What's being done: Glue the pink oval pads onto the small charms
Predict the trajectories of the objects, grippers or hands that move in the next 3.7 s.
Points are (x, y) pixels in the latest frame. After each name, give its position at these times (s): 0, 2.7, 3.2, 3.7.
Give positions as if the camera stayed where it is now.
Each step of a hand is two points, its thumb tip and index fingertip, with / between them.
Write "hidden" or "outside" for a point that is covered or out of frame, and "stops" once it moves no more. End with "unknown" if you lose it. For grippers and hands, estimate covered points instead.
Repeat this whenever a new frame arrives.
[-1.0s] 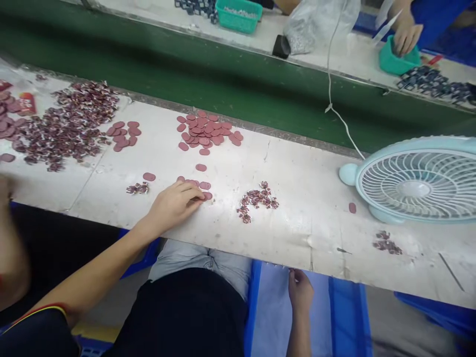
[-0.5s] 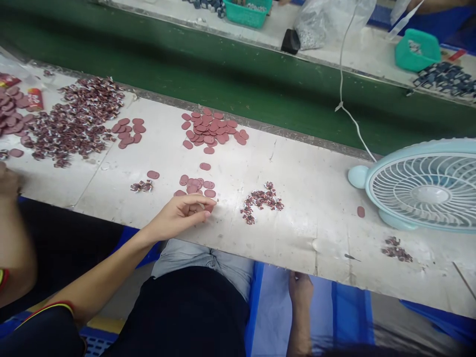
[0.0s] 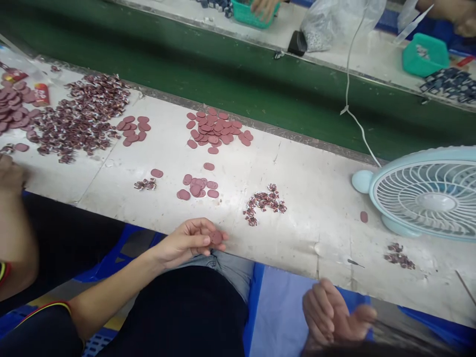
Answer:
clear glue bottle with needle tip: (327, 253) (317, 245) stops
pink oval pad: (216, 238) (232, 249) (227, 243) (240, 258)
small dark red charm: hidden (246, 221) (251, 234) (236, 261)
left hand: (213, 240)/(214, 236) (227, 248)/(236, 244) (224, 244)/(231, 239) (235, 265)/(244, 250)
right hand: (348, 292)/(316, 282) (291, 237)/(285, 243) (251, 237)/(254, 232) (239, 257)/(245, 256)

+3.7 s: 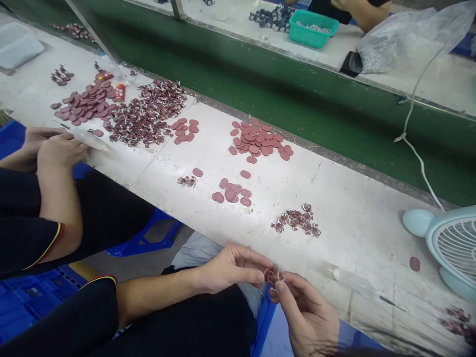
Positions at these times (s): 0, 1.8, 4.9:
pink oval pad: (246, 201) (247, 211) (275, 282)
left hand: (267, 283)/(273, 267) (245, 218)/(247, 216) (273, 280)/(280, 275)

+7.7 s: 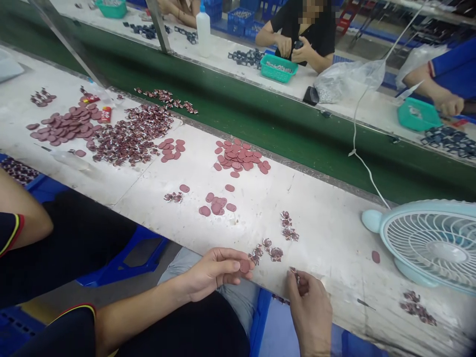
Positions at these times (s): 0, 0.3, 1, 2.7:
pink oval pad: (244, 266) (250, 272) (257, 283) hidden
small dark red charm: (300, 281) (287, 287) (263, 286) (324, 332)
left hand: (244, 265)/(247, 261) (248, 279)/(250, 267) (255, 293)/(251, 280) (239, 218)/(238, 217)
right hand: (291, 271)/(293, 276) (281, 290)/(284, 281) (260, 284)/(259, 281) (324, 324)/(323, 330)

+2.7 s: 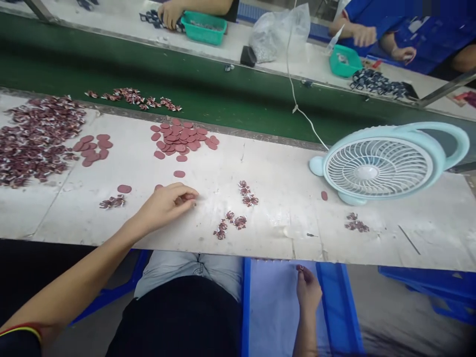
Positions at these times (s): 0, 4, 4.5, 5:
pink oval pad: (190, 197) hidden (187, 219) hidden
bunch of small dark red charms: hidden (254, 153) (238, 159) (245, 163)
right hand: (299, 263)/(299, 268) (256, 131)/(260, 134) (243, 152)/(248, 157) (304, 246)/(292, 250)

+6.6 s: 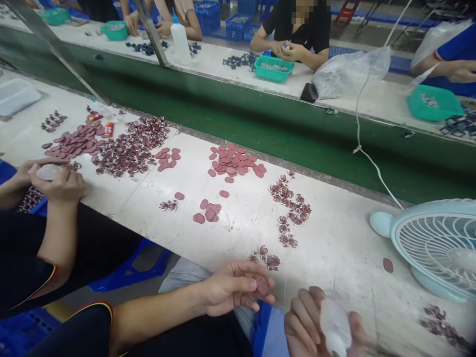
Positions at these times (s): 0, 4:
clear glue bottle with needle tip: (335, 323) (338, 297)
pink oval pad: (263, 286) (252, 274)
left hand: (257, 286)/(264, 276) (249, 272)/(256, 269)

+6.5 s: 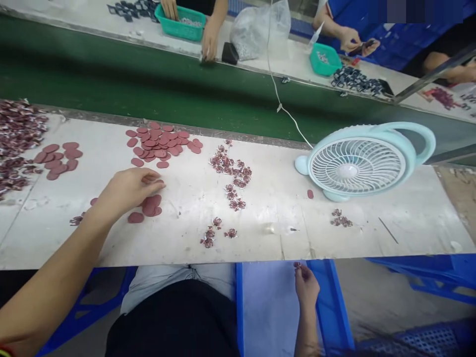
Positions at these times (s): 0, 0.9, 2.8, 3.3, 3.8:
clear glue bottle with needle tip: (277, 229) (277, 229) hidden (272, 245) (260, 235)
pink oval pad: (151, 179) (164, 208) (205, 258) (202, 256) (182, 247)
left hand: (159, 181)/(157, 179) (169, 213)/(166, 207) (212, 260)/(225, 249) (209, 258)/(222, 248) (196, 248)/(209, 238)
right hand: (296, 262)/(297, 266) (323, 264)/(321, 270) unknown

